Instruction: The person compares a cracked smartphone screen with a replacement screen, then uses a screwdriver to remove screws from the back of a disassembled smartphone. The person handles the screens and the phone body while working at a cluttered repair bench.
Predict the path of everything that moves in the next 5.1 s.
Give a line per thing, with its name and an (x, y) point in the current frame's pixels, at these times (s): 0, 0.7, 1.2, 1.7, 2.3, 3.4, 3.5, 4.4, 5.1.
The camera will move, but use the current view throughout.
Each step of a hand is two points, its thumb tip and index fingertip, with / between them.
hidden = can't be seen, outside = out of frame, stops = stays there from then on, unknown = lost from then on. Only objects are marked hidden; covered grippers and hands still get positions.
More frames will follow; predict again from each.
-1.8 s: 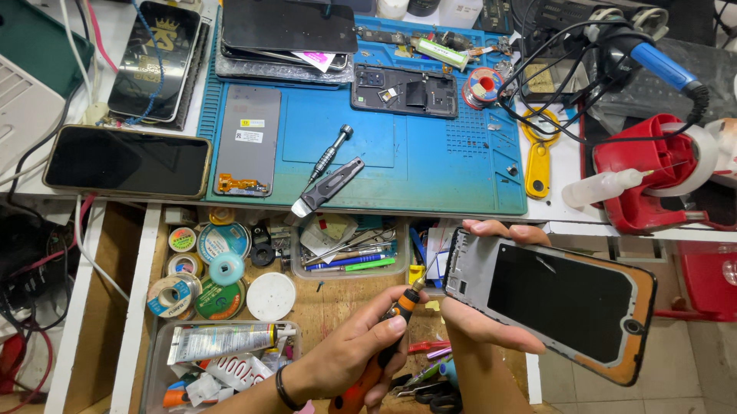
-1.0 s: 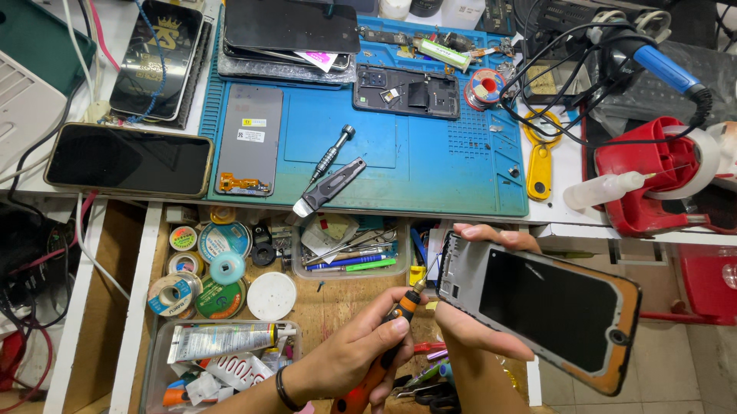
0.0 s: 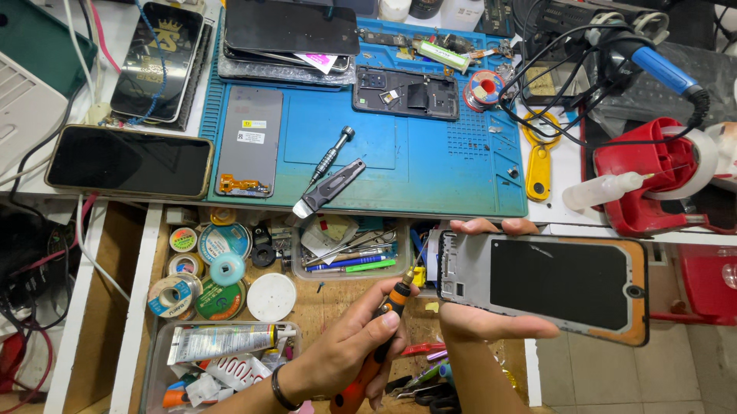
disassembled smartphone frame: (542, 284) (552, 288) (533, 310) (526, 311) (537, 234) (551, 242) (549, 239) (550, 237) (557, 244)
orange and black screwdriver: (372, 348) (380, 354) (379, 355) (377, 352) (363, 306) (363, 299) (364, 304) (371, 320) (369, 315)
left hand: (398, 318)/(418, 297) (406, 325)/(425, 309) (407, 322)/(428, 303) (406, 318)/(425, 303) (390, 310)/(400, 275) (387, 303)/(395, 266) (389, 306)/(397, 271) (396, 326)/(408, 302) (392, 319)/(406, 293)
right hand: (550, 331)/(508, 228) (557, 334)/(520, 229) (530, 358)/(507, 241) (540, 347)/(504, 235) (583, 258)/(509, 199) (586, 285)/(515, 209) (589, 278)/(522, 209) (587, 273)/(519, 205) (589, 287)/(521, 209)

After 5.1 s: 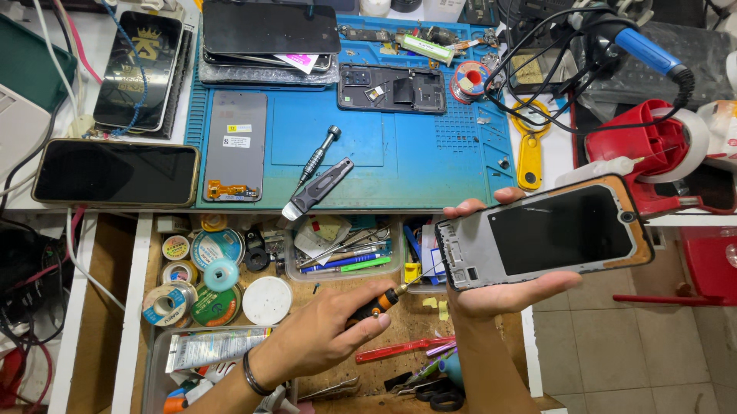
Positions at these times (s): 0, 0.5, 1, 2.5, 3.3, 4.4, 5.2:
orange and black screwdriver: (362, 314) (357, 302) (359, 305) (359, 305) (366, 326) (355, 304) (352, 300)
left hand: (384, 317)/(398, 290) (380, 304)/(390, 270) (382, 308)/(394, 274) (383, 307)/(397, 280) (388, 333)/(402, 306) (378, 307)/(393, 279) (378, 302)/(388, 270)
right hand: (575, 276)/(506, 200) (559, 298)/(496, 208) (560, 298)/(497, 208) (569, 286)/(499, 203) (577, 276)/(529, 199) (568, 278)/(495, 202) (568, 267)/(504, 200)

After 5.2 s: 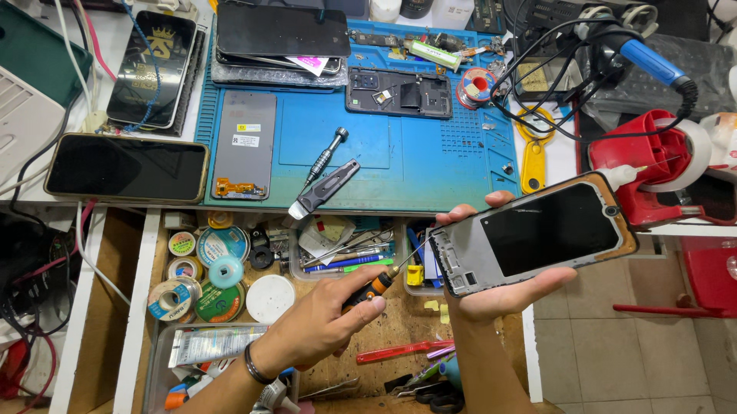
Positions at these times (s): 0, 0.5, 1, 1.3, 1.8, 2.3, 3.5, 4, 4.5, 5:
disassembled smartphone frame: (533, 235) (516, 221) (511, 220) (506, 221) (494, 219) (499, 216) (466, 220) (476, 218) (465, 223) (450, 228)
orange and black screwdriver: (356, 299) (352, 296) (352, 296) (352, 296) (351, 293) (346, 293) (338, 287) (345, 291) (343, 289) (340, 285)
left hand: (382, 302)/(392, 271) (378, 299)/(385, 262) (377, 299)/(383, 261) (378, 297)/(384, 261) (375, 292)/(380, 261) (368, 297)/(376, 258) (360, 291)/(370, 253) (367, 294)/(374, 258) (365, 287)/(372, 253) (363, 282)/(368, 251)
right hand: (571, 270)/(509, 204) (564, 237)/(506, 183) (558, 238)/(502, 182) (553, 238)/(502, 178) (541, 231)/(470, 186) (548, 219)/(495, 174) (515, 217)/(437, 189) (522, 223)/(450, 185) (509, 234)/(450, 186) (492, 238)/(435, 196)

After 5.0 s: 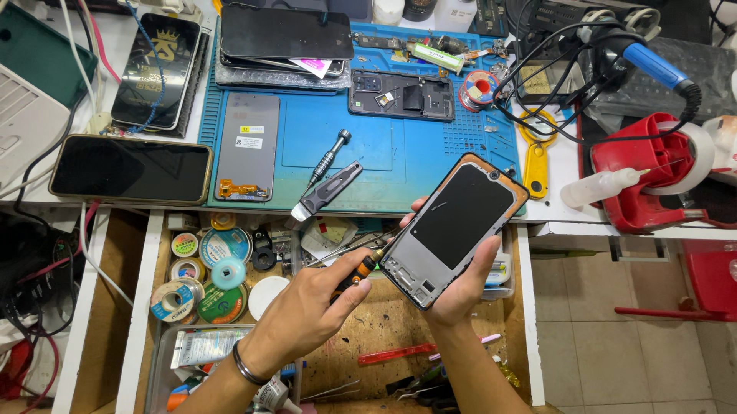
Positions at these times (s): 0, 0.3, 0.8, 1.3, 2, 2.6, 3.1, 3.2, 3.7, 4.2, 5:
disassembled smartphone frame: (453, 230) (447, 232) (448, 230) (437, 235) (435, 233) (490, 223) (484, 225) (484, 225) (501, 227) (507, 230) (495, 224)
right hand: (495, 239)/(438, 198) (488, 241)/(430, 200) (493, 234)/(429, 197) (478, 238)/(414, 203) (480, 228)/(411, 202) (542, 228)/(485, 181) (529, 240)/(477, 187) (530, 240)/(477, 186) (545, 241)/(503, 187) (548, 254)/(501, 196) (543, 231)/(490, 187)

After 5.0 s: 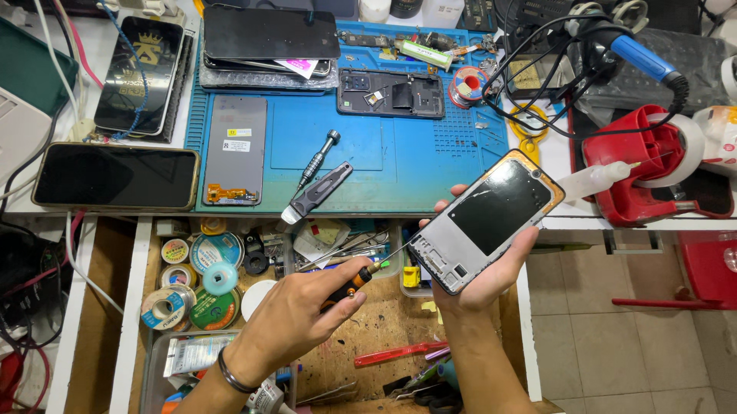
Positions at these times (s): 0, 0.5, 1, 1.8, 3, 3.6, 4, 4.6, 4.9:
disassembled smartphone frame: (486, 222) (494, 224) (497, 224) (490, 224) (424, 236) (426, 231) (414, 237) (398, 249) (395, 250)
orange and black screwdriver: (339, 296) (337, 293) (338, 292) (338, 293) (328, 283) (323, 276) (318, 274) (304, 264) (299, 264)
left hand: (360, 298)/(368, 258) (360, 296)/(368, 257) (360, 294)/(366, 255) (359, 295)/(367, 256) (350, 282)/(355, 245) (344, 280)/(348, 237) (340, 274)/(343, 236) (326, 263)/(325, 224) (322, 261)/(319, 218)
right hand: (533, 228)/(480, 185) (539, 240)/(492, 186) (541, 243)/(497, 182) (535, 239)/(487, 184) (465, 238)/(396, 210) (471, 217)/(403, 197) (457, 221)/(389, 200) (437, 231)/(373, 218) (435, 232)/(368, 220)

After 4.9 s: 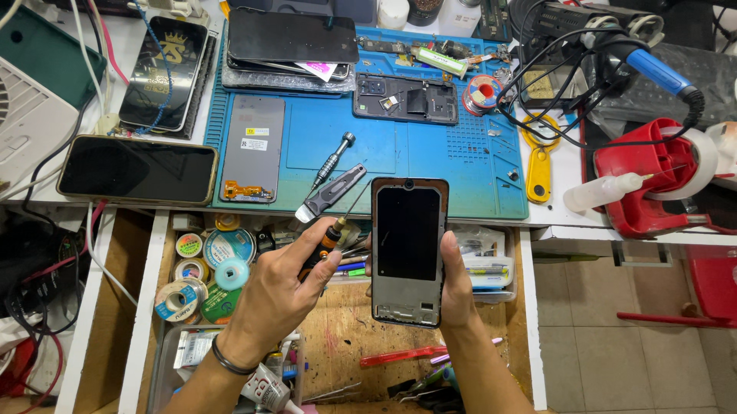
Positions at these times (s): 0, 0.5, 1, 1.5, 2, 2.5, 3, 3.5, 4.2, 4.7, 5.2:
disassembled smartphone frame: (408, 251) (426, 237) (418, 239) (413, 242) (413, 241) (407, 243) (402, 245) (394, 250) (387, 254) (393, 254) (399, 250)
orange and black screwdriver: (313, 261) (340, 278) (338, 277) (326, 263) (336, 274) (336, 273) (333, 271) (329, 269) (326, 265) stops
left hand: (335, 259)/(334, 217) (361, 277)/(363, 240) (358, 273)/(363, 237) (344, 258)/(342, 226) (354, 272)/(360, 238) (353, 268)/(360, 238) (352, 266)/(356, 236) (349, 265)/(350, 231) (344, 262)/(346, 227) stops
right hand: (448, 234)/(382, 220) (466, 230)/(406, 202) (455, 237)/(397, 205) (449, 246)/(393, 209) (447, 242)/(391, 209) (440, 247)/(380, 214) (435, 249)/(373, 220) (425, 254)/(367, 223) (416, 256)/(363, 224) (432, 244)/(364, 225) (440, 242)/(375, 216)

